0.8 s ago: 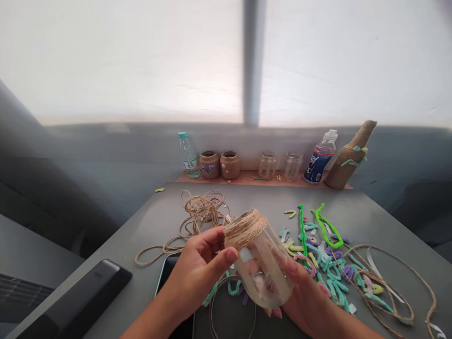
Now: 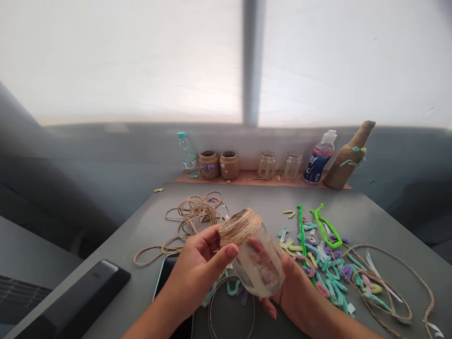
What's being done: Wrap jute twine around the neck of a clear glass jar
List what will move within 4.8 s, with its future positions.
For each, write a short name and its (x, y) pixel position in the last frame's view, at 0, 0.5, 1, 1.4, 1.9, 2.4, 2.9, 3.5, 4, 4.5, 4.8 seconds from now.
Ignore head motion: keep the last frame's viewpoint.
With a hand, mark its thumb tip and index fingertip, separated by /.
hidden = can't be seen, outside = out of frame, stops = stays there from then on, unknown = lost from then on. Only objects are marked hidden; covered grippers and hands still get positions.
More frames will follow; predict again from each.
clear glass jar with twine-wrapped neck: (254, 255) (258, 254) (253, 257) (257, 261) (257, 260) (260, 261) (255, 255) (259, 253) (255, 256) (261, 262) (255, 258)
left hand: (239, 246)/(243, 231) (239, 240)/(242, 247) (244, 248)/(238, 251) (239, 247)/(249, 244) (234, 245)/(249, 243) (237, 246)/(250, 248) (239, 245)/(246, 236) (236, 240)/(241, 243) (241, 249)/(246, 244) (240, 248)/(241, 262) (240, 244)/(243, 248)
right hand: (280, 253)/(247, 243) (282, 249)/(245, 241) (275, 258)/(245, 243) (285, 251)/(240, 254) (285, 249)/(241, 249) (288, 244)/(242, 261) (281, 244)/(248, 248) (280, 244)/(245, 247) (275, 249)/(248, 252) (286, 239)/(245, 264) (280, 241)/(247, 249)

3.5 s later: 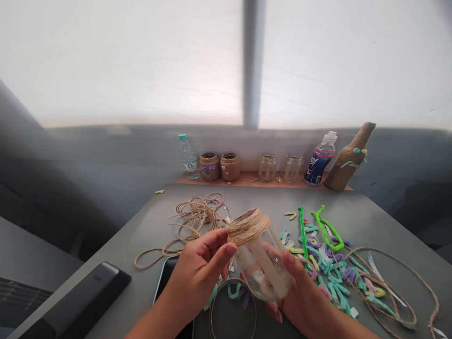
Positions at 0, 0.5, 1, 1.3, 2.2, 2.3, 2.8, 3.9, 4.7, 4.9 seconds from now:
clear glass jar with twine-wrapped neck: (261, 256) (256, 259) (263, 265) (256, 261) (261, 260) (261, 262) (259, 253) (256, 260) (248, 262) (255, 272)
left hand: (237, 242)/(242, 245) (243, 252)/(247, 247) (242, 250)/(242, 265) (241, 247)/(244, 250) (239, 240)/(241, 262) (238, 240)/(239, 266) (238, 237)/(240, 238) (234, 238)/(236, 258) (234, 236)/(246, 231) (248, 254)/(251, 237)
right hand: (282, 247)/(246, 250) (277, 251)/(249, 255) (288, 242)/(246, 267) (281, 244)/(248, 252) (283, 244)/(250, 263) (283, 244)/(248, 262) (278, 249)/(252, 247) (280, 244)/(247, 249) (265, 262)/(244, 245) (273, 260)/(252, 236)

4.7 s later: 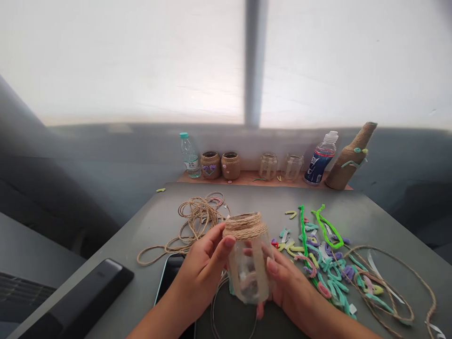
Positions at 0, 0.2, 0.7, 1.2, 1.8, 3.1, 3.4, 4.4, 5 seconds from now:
clear glass jar with twine-wrapped neck: (249, 259) (256, 269) (260, 279) (270, 289) (273, 283) (275, 293) (279, 297) (283, 305) (285, 312)
long tangled jute twine: (200, 219) (199, 223) (199, 223) (196, 230) (207, 229) (207, 229) (208, 229) (208, 231) (209, 222)
left hand: (236, 233)/(247, 229) (249, 251)/(252, 235) (259, 281)/(249, 235) (272, 305)/(261, 247) (248, 280)/(255, 289) (251, 273)/(254, 283) (253, 277)/(254, 288) (258, 283)/(258, 293) (233, 254)/(232, 256)
right hand: (266, 260)/(245, 243) (273, 257)/(252, 234) (273, 269)/(256, 239) (272, 286)/(267, 244) (277, 281)/(268, 238) (288, 295)/(270, 243) (288, 296)/(269, 245) (285, 321)/(272, 256) (289, 322)/(272, 264)

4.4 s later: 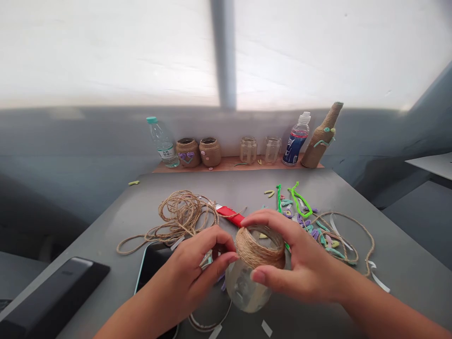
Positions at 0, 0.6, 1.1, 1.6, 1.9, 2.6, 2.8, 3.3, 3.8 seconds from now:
clear glass jar with twine-wrapped neck: (254, 267) (254, 272) (255, 271) (259, 276) (259, 277) (255, 271) (255, 270) stops
long tangled jute twine: (181, 215) (183, 207) (187, 218) (181, 211) (195, 215) (177, 215) stops
left hand: (232, 254)/(232, 262) (210, 233)/(210, 235) (182, 203)/(181, 209) (158, 134)/(155, 132) (206, 193)/(204, 189) (242, 255)/(241, 264) (242, 252)/(240, 260) (245, 251)/(239, 258) (244, 250)/(236, 256)
right hand: (253, 279)/(244, 229) (259, 279)/(243, 235) (262, 272)/(244, 234) (262, 270)/(245, 235) (262, 271)/(245, 236) (264, 270)/(244, 231) (260, 272)/(243, 232) (258, 266)/(242, 234) (262, 262)/(241, 233)

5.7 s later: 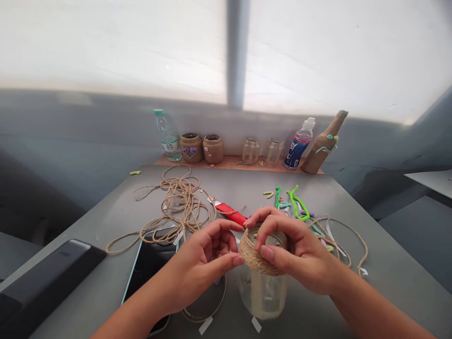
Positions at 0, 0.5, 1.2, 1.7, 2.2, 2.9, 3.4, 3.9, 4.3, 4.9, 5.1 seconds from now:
clear glass jar with twine-wrapped neck: (262, 271) (264, 271) (260, 266) (260, 273) (265, 289) (245, 241) (245, 240) (242, 233) (244, 224) (240, 227) (240, 228)
left hand: (246, 254)/(244, 238) (246, 256)/(246, 233) (242, 247)/(245, 226) (242, 245)/(246, 221) (245, 273)/(255, 233) (229, 232)/(237, 214) (232, 237)/(238, 216) (231, 231)/(230, 209) (239, 220)/(234, 216) (235, 222)/(227, 218) (233, 223)/(229, 216)
right hand: (261, 254)/(258, 253) (261, 251)/(253, 218) (259, 215)/(250, 211) (260, 216)/(246, 215) (258, 236)/(257, 196) (250, 241)/(245, 213) (255, 234)/(245, 216) (252, 243)/(246, 210) (252, 225)/(245, 215) (252, 224)/(241, 217) (252, 224)/(241, 216)

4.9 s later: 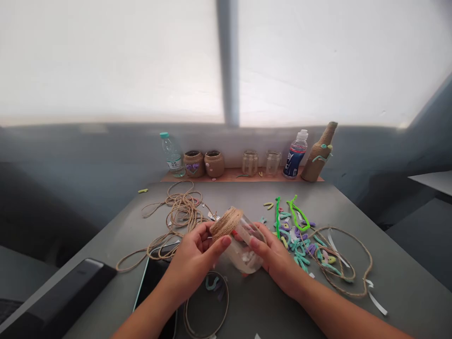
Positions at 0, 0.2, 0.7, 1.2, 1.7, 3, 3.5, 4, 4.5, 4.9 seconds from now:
left hand: (233, 236)/(228, 233) (232, 238)/(228, 231) (233, 241)/(234, 229) (229, 238)/(232, 230) (229, 238)/(233, 237) (230, 239)/(231, 234) (228, 242)/(226, 250) (229, 240)/(226, 248) (226, 241)/(234, 237) (223, 237)/(229, 241)
right hand: (250, 238)/(241, 231) (251, 238)/(241, 230) (260, 230)/(237, 235) (253, 252)/(243, 229) (261, 234)/(238, 233) (254, 246)/(242, 234) (262, 230)/(235, 238) (257, 241)/(241, 235) (267, 227)/(233, 248) (269, 220)/(233, 273)

